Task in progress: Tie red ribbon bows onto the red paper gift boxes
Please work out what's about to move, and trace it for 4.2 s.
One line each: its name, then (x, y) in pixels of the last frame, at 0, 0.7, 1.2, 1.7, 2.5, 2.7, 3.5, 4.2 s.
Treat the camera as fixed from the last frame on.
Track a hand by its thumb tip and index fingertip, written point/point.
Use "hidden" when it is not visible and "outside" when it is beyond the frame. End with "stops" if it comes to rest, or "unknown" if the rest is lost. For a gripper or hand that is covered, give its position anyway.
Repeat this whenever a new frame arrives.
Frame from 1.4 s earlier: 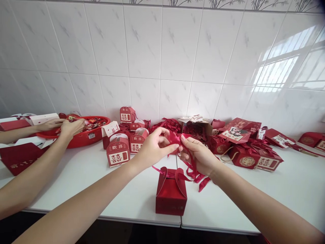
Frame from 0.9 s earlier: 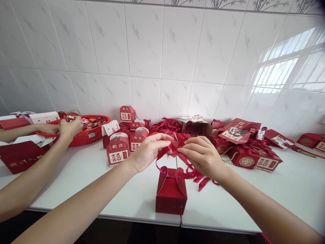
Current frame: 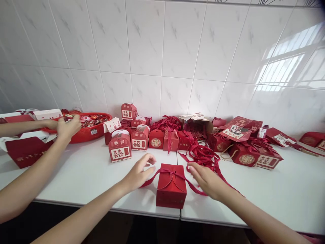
shiny red paper gift box: (171, 186) (175, 187) (178, 181) (176, 187) (173, 187) (174, 188) (213, 170) (262, 163)
red satin ribbon: (172, 174) (175, 175) (177, 167) (177, 170) (173, 174) (174, 175) (217, 158) (278, 159)
left hand: (155, 167)/(155, 165) (159, 185)/(158, 191) (169, 174)/(175, 175) (172, 175)/(176, 183) (165, 173)/(160, 181) (162, 175)/(156, 183) (158, 178)/(160, 159) (156, 180)/(159, 166)
right hand: (191, 167)/(186, 166) (193, 174)/(196, 182) (173, 171)/(175, 176) (182, 181)/(184, 180) (188, 179)/(190, 181) (192, 180)/(193, 181) (221, 177)/(213, 152) (222, 172)/(228, 178)

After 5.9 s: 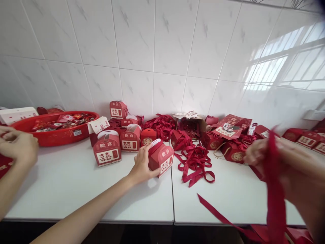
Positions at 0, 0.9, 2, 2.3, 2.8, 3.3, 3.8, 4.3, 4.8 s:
red gift box with double-happiness label: (161, 158) (157, 190) (154, 189) (161, 194) (163, 192) (164, 191) (162, 191) (163, 191) (160, 191)
red satin ribbon: (273, 183) (180, 188) (197, 183) (172, 193) (171, 199) (161, 173) (166, 173) (166, 172) (163, 178)
left hand: (160, 167)/(154, 144) (157, 177)/(163, 170) (143, 170)/(142, 164) (150, 179)/(148, 170) (142, 162)/(146, 173) (118, 177)/(116, 182) (157, 166)/(154, 180) (156, 166)/(145, 174) (151, 174)/(142, 181)
right hand: (251, 148)/(243, 160) (168, 177)/(176, 184) (240, 142)/(227, 150) (155, 170)/(157, 178) (153, 169)/(151, 175) (177, 159)/(175, 162) (179, 178)/(185, 182) (188, 173)/(193, 181) (187, 182)/(189, 192)

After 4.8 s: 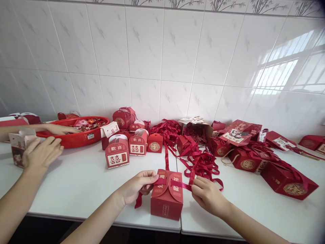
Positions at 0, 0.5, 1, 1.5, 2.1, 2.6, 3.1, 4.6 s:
red satin ribbon: (170, 182) (168, 179) (173, 177) (172, 176) (175, 175) (176, 175) (176, 174) (164, 152)
left hand: (159, 177)/(150, 184) (147, 177)/(144, 181) unknown
right hand: (195, 188)/(196, 198) (194, 198)/(197, 188) (188, 194)/(185, 197) (203, 170)/(204, 170) (205, 168)/(204, 159) (210, 163)/(207, 164) (206, 139)/(202, 139) (180, 152)/(167, 150)

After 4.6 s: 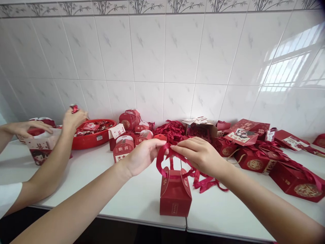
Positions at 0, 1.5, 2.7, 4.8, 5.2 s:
red gift box with double-happiness label: (175, 194) (173, 191) (176, 195) (275, 180) (280, 183)
red satin ribbon: (169, 150) (171, 179) (175, 176) (278, 168) (283, 171)
left hand: (165, 142)/(165, 152) (171, 181)/(163, 169) (171, 179)/(178, 182) (159, 175)/(162, 174) (158, 174)/(160, 174)
right hand: (184, 151)/(171, 148) (178, 190)/(176, 171) (173, 180)/(176, 186) (260, 163)/(287, 152) (184, 145)/(197, 135)

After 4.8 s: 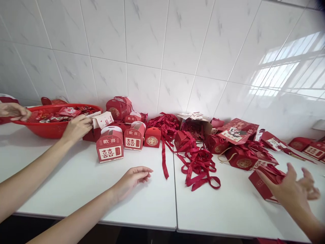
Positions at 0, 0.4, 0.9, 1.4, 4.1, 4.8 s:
red gift box with double-happiness label: (269, 183) (285, 191) stops
red satin ribbon: (273, 171) (285, 177) stops
red gift box with gold emblem and cord: (184, 141) (183, 141) (165, 151) (159, 185) (153, 181) (153, 181)
red satin ribbon: hidden hidden hidden hidden (243, 167) (183, 184)
left hand: (150, 173)/(153, 172) (148, 173)/(151, 172) (153, 182)/(142, 156) (162, 200)/(146, 160) (212, 170)/(210, 183) (195, 211)/(180, 221)
right hand: (253, 163)/(278, 154) (179, 140)/(192, 131) (170, 157)/(175, 137) (162, 173)/(165, 173) unknown

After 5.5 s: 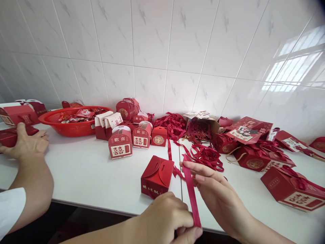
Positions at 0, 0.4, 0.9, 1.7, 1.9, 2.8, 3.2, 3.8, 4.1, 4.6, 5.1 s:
red gift box with gold emblem and cord: (157, 177) (160, 180) (156, 182) (159, 184) (160, 184) (164, 187) (165, 185) (166, 186) (166, 185) stops
red satin ribbon: (190, 190) (183, 193) (179, 188) (172, 179) (177, 165) (158, 182) (156, 182) (172, 173) (172, 170) stops
left hand: (198, 232)/outside (154, 179)/(165, 171) (164, 165)/(166, 161) (160, 152)/(162, 153) (159, 165)/(158, 161) (151, 166)/(147, 161) (149, 160)/(148, 167) (158, 161)/(157, 172) (151, 155)/(146, 166) (145, 176)/(140, 184) (145, 168)/(148, 161)
right hand: (196, 176)/(187, 165) (182, 162)/(179, 154) (170, 165)/(170, 156) (163, 157)/(163, 160) (192, 130)/(192, 137) (158, 165)/(164, 169) (163, 158)/(165, 160) (179, 181)/(185, 186) (190, 164)/(201, 170) (191, 183)/(197, 188) (194, 173)/(193, 167)

